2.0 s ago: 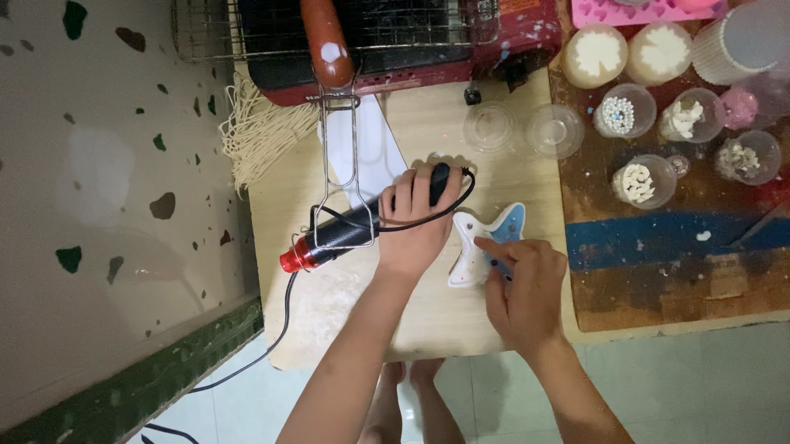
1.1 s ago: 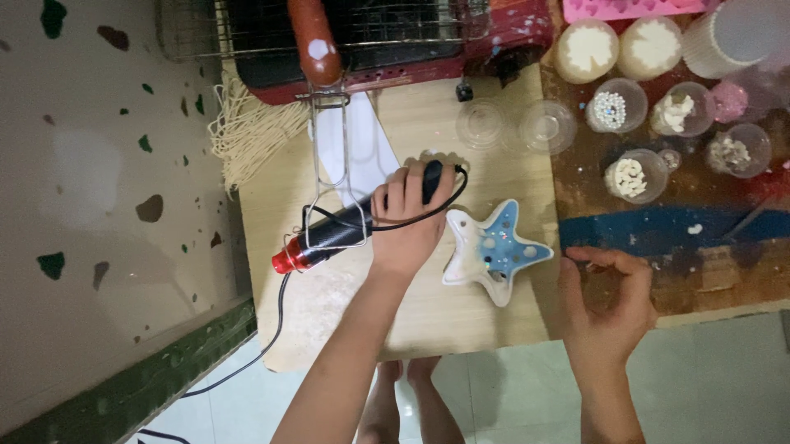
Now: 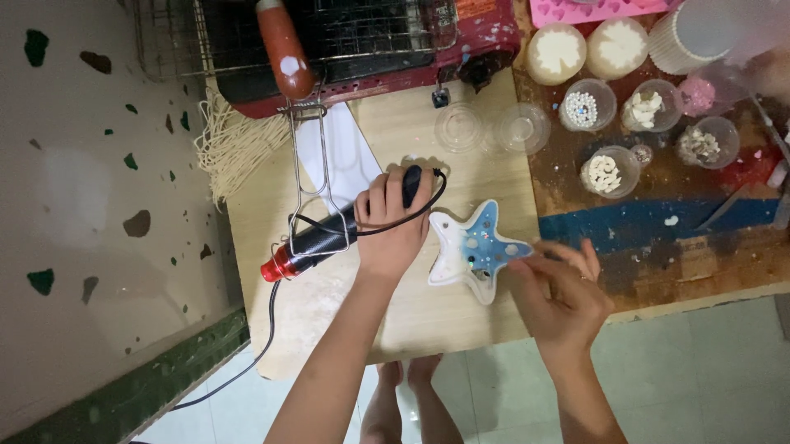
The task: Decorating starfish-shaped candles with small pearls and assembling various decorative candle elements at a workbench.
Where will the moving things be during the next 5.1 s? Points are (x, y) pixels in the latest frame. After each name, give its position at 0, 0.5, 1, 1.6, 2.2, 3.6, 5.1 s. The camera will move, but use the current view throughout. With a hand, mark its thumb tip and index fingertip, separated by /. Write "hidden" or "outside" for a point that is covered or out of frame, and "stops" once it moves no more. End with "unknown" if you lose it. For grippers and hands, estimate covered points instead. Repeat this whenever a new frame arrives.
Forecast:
blue and white starfish candle: (474, 250) (474, 250) (486, 254) (738, 399) hidden outside outside
left hand: (424, 207)/(426, 168) (425, 210)/(428, 169) (430, 212)/(434, 173) (431, 264)/(422, 198) unknown
right hand: (523, 258)/(534, 251) (544, 282)/(554, 271) (485, 311)/(544, 242) outside unknown

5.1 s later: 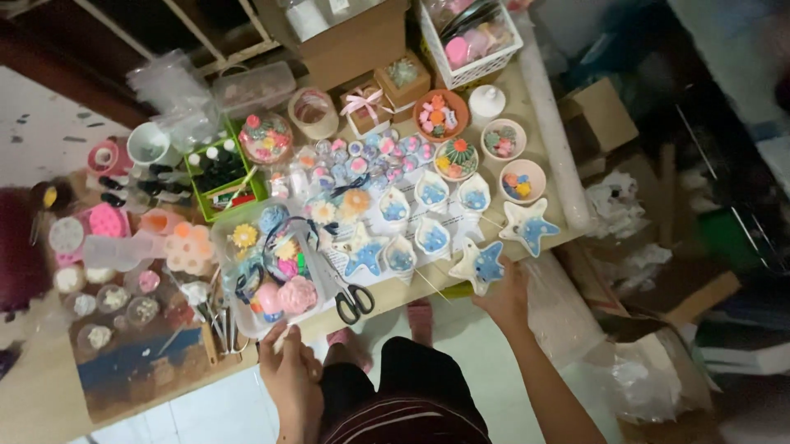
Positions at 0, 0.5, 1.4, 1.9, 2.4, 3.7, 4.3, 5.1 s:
thin wooden stick: (432, 285) (432, 285) (423, 286) hidden hidden (374, 303) (178, 340) (184, 344)
thin wooden stick: (491, 222) (491, 222) (491, 222) (491, 222) (476, 217) (399, 318) (177, 339) (189, 340)
left hand: (295, 330)/(289, 325) (329, 342)/(316, 331) (406, 264)/(397, 266) (407, 257)/(400, 260) (428, 197)/(430, 188) (353, 279)/(373, 270) (193, 349)/(158, 347) (216, 347)/(224, 327)
right hand: (472, 297)/(501, 257) (471, 288)/(492, 252) (436, 300)/(439, 295) (486, 316)/(486, 311) (480, 228)/(486, 222) (396, 307)/(386, 303) (289, 334)/(288, 329) (219, 329)/(210, 329)

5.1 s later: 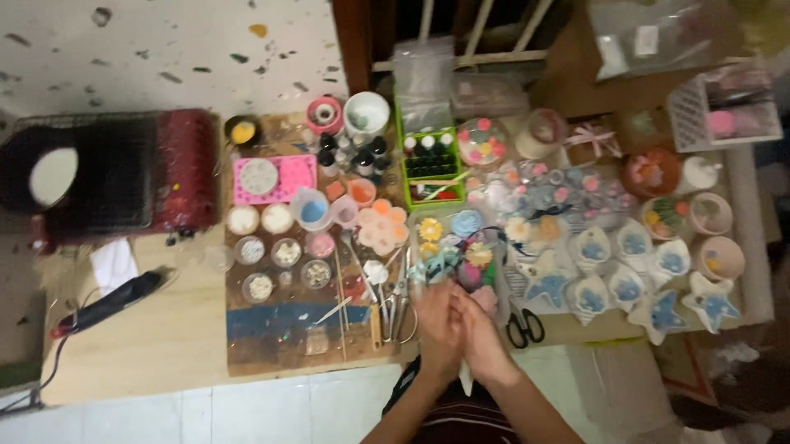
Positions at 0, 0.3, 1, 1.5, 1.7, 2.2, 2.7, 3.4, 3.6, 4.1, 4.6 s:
black-handled scissors: (520, 318) (514, 310) (552, 341) (628, 358) (630, 361) (634, 364) (619, 358) (623, 347) (626, 343) (622, 342) (615, 345)
left hand: (450, 313)/(458, 295) (422, 299)/(451, 298) (559, 275)/(559, 270) (601, 276)/(598, 269) (617, 282)/(617, 269) (615, 281)/(613, 269) (600, 281)/(607, 270) (617, 275)/(614, 272) (618, 275)/(616, 272) stops
right hand: (462, 296)/(442, 293) (514, 320)/(518, 313) (591, 370)/(593, 361) (672, 354)/(660, 378) (669, 354)/(658, 382) (674, 356)/(661, 383) (663, 354)/(645, 377) (672, 347)/(657, 367) (677, 342)/(662, 360) (670, 339)/(657, 361) (654, 342)/(646, 361)

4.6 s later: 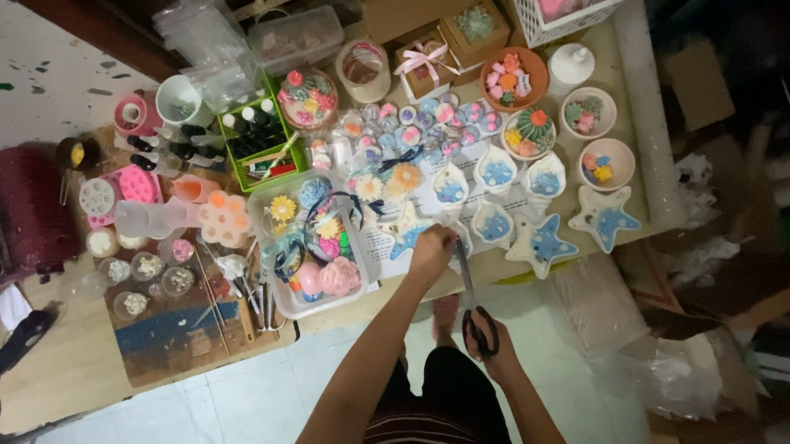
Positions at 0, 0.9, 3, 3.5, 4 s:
black-handled scissors: (473, 308) (471, 304) hidden hidden (511, 306)
left hand: (451, 243)/(454, 238) (446, 240)/(449, 234) (129, 130)/(129, 132) (91, 117)/(86, 119) (349, 176)/(347, 168)

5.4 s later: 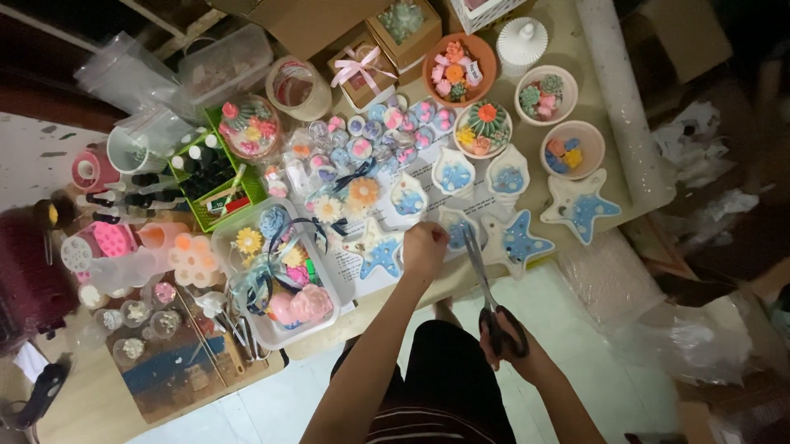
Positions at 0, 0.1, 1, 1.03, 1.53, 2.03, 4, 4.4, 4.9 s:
black-handled scissors: (491, 308) (490, 309) (486, 299) (486, 299) (482, 300) (512, 294) hidden (481, 284) (501, 270)
left hand: (444, 237)/(444, 236) (446, 238)/(444, 236) (451, 238)/(450, 232) (451, 236)/(451, 232) (450, 237)/(452, 232) (384, 238)/(385, 234) (2, 159)/(23, 160) (401, 189)/(396, 178) (452, 182)/(445, 178)
right hand: (502, 310)/(486, 332) (505, 311)/(483, 335) (500, 303)/(486, 330) (499, 303)/(486, 330) (493, 302)/(479, 329) (493, 305)/(496, 310) unknown

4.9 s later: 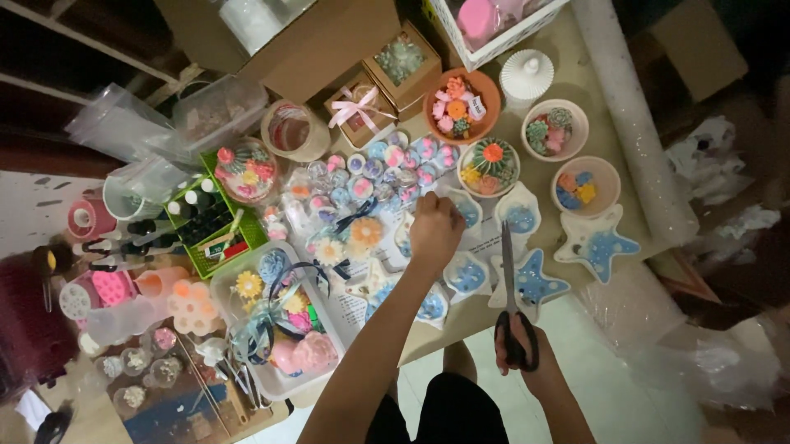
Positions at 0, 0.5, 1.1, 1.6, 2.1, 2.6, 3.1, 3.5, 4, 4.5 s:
black-handled scissors: (512, 312) (508, 304) (499, 305) (497, 302) (502, 291) (498, 286) (496, 289) (496, 286) (496, 284) (542, 262)
left hand: (460, 218)/(452, 214) (463, 223)/(452, 216) (461, 220)/(454, 209) (457, 219)/(456, 213) (460, 221)/(464, 214) (462, 218)/(464, 218) (458, 218)/(464, 212) (458, 218)/(464, 211) (460, 218)/(464, 212) (460, 239)/(456, 224)
right hand: (519, 312)/(501, 340) (515, 304)/(498, 333) (508, 306)/(493, 336) (509, 301)/(490, 332) (517, 287)/(500, 320) (505, 284)/(500, 317) (496, 290)/(499, 320) (502, 287)/(497, 314) (510, 284)/(499, 313) (502, 281)/(510, 283)

